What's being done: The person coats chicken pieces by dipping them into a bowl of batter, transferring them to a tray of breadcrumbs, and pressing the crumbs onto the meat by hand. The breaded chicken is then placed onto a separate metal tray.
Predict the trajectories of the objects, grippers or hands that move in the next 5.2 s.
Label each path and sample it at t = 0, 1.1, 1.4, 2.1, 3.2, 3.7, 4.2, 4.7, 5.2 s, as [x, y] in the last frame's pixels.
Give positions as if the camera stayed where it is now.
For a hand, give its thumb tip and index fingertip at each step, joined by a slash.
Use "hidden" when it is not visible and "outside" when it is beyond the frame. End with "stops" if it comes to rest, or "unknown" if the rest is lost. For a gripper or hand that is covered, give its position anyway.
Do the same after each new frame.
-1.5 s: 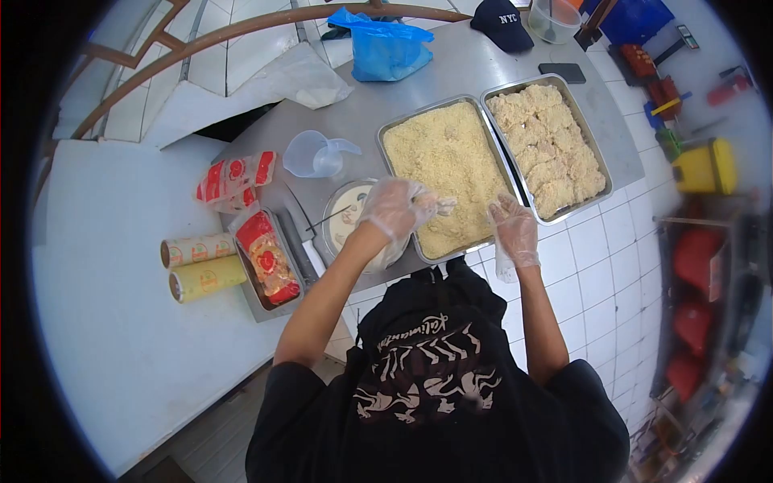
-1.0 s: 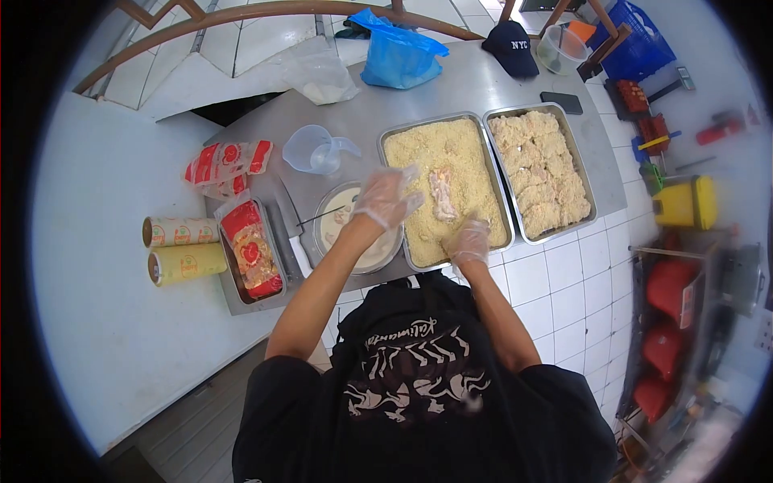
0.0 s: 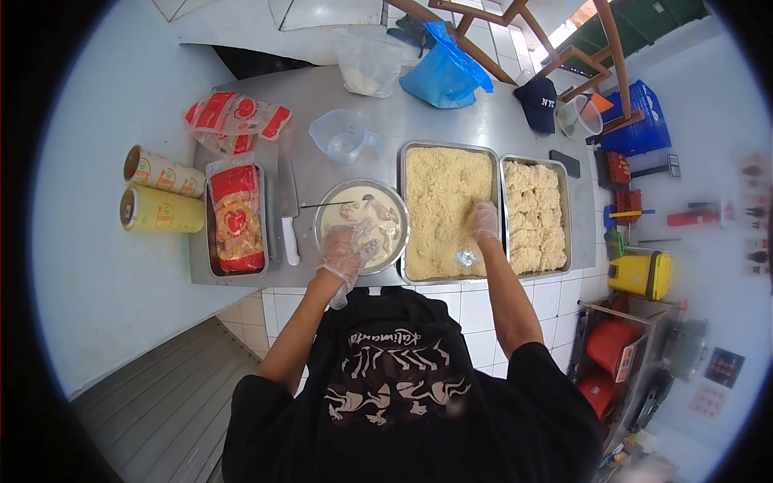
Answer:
chicken piece: hidden hidden hidden hidden [453, 209] [457, 214] [483, 213] [566, 195] [541, 199]
right hand: [475, 210]/[475, 201] [428, 180]/[448, 162] [425, 169]/[449, 152] [430, 186]/[455, 172] [447, 208]/[453, 201] [447, 212]/[456, 208] [491, 208]/[496, 199] [560, 189]/[565, 188] [535, 194]/[543, 191]

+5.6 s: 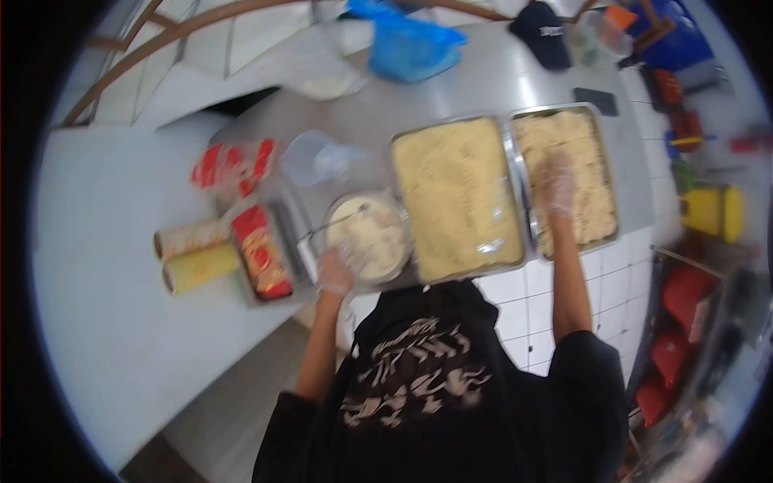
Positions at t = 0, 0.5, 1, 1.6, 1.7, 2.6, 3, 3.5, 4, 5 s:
chicken piece: hidden hidden hidden [372, 228] [364, 230] [332, 237] [416, 232] [453, 200] [457, 195] hidden
left hand: [364, 254]/[349, 240] [380, 245]/[384, 227] [376, 249]/[377, 234] [373, 248]/[376, 237] [367, 242]/[368, 231] [334, 258]/[323, 239] [404, 258]/[399, 234] [447, 196]/[439, 178] [371, 255]/[364, 230] [363, 254]/[360, 238]
right hand: [542, 162]/[550, 148] [513, 218]/[530, 203] [503, 272]/[519, 261] [489, 271]/[505, 258] [489, 271]/[504, 259] [488, 263]/[500, 250] [502, 260]/[513, 247] [476, 253]/[498, 237] [467, 224]/[465, 220] [452, 215]/[445, 215]

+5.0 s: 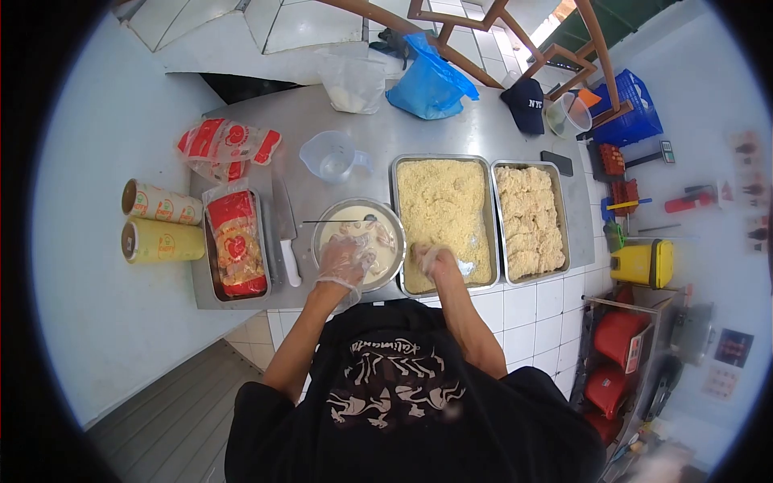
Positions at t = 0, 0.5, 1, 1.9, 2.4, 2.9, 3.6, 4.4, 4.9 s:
chicken piece: hidden hidden hidden hidden [446, 207] [446, 213] [496, 208] [538, 228] hidden
left hand: [369, 253]/[365, 238] [371, 249]/[368, 233] [378, 238]/[371, 219] [380, 236]/[375, 217] [378, 245]/[372, 226] [376, 258]/[372, 236] [376, 251]/[368, 233] [354, 257]/[354, 238] [339, 266]/[330, 248]
right hand: [430, 241]/[424, 240] [432, 186]/[449, 172] [431, 175]/[451, 162] [430, 193]/[441, 179] [443, 208]/[447, 201] [438, 214]/[446, 207] [506, 196]/[508, 190] [529, 217]/[535, 216] [516, 232]/[526, 222]

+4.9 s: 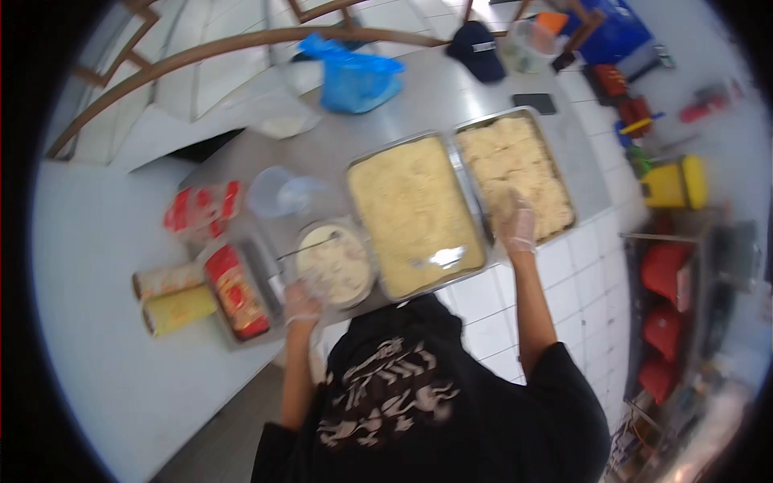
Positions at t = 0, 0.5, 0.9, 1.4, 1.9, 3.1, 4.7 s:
chicken piece: hidden hidden hidden hidden [318, 262] [318, 269] [414, 220]
left hand: [318, 290]/[307, 275] [350, 260]/[348, 247] [344, 262]/[346, 253] [355, 256]/[354, 252] [322, 269]/[317, 254] [322, 281]/[308, 268] [362, 249]/[353, 234]
right hand: [498, 201]/[508, 185] [472, 230]/[482, 219] [466, 261]/[478, 247] [456, 267]/[467, 254] [449, 265]/[457, 253] [439, 264]/[446, 250] [440, 220]/[443, 194]

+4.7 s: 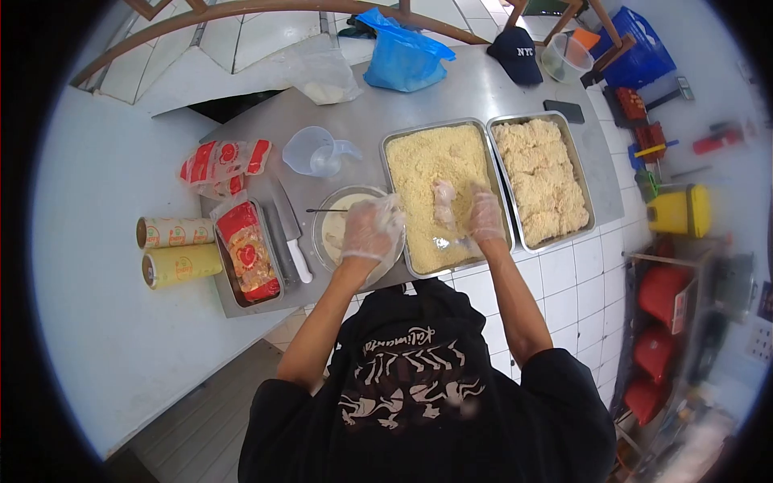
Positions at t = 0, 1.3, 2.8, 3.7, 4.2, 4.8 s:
left hand: [401, 214]/[393, 199] [354, 246]/[348, 236] [361, 240]/[354, 232] [365, 255]/[355, 249] [369, 249]/[360, 240] [363, 243]/[356, 230]
right hand: [468, 204]/[474, 180] [470, 195]/[472, 196] [431, 195]/[431, 184] [437, 160]/[434, 149] [418, 153]/[431, 134] [418, 153]/[436, 133]

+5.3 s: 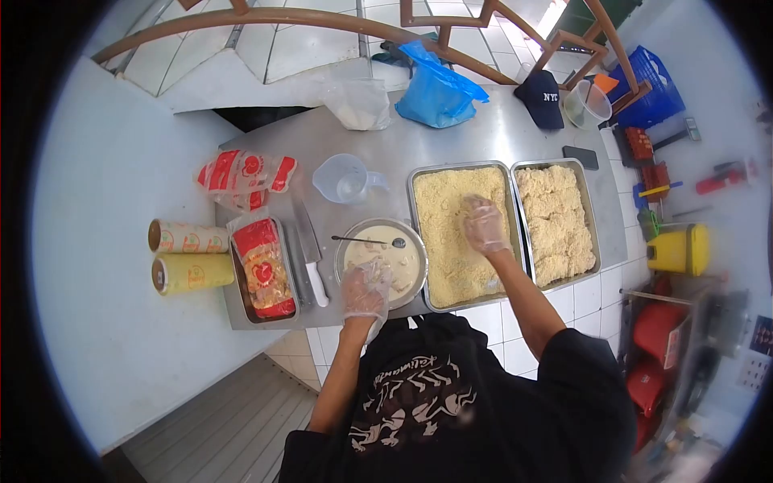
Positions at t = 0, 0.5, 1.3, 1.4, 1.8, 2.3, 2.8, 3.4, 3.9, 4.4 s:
chicken piece: hidden [467, 223] [480, 235] [482, 233] [529, 226] [574, 241] [563, 256] hidden hidden hidden
left hand: [387, 272]/[378, 261] [376, 268]/[366, 258] [378, 269]/[371, 260] [377, 270]/[370, 260] [382, 268]/[375, 255] [386, 271]/[379, 259] [384, 269]/[378, 258] [372, 277]/[368, 267] [379, 272]/[378, 261] [366, 271]/[361, 263]
right hand: [460, 211]/[467, 192] [460, 229]/[466, 222] [473, 236]/[481, 222] [485, 233]/[492, 217] [548, 227]/[550, 204] [577, 243]/[585, 230] [559, 248]/[567, 242] [541, 257]/[547, 249] [508, 277]/[515, 270] [494, 281]/[502, 273]

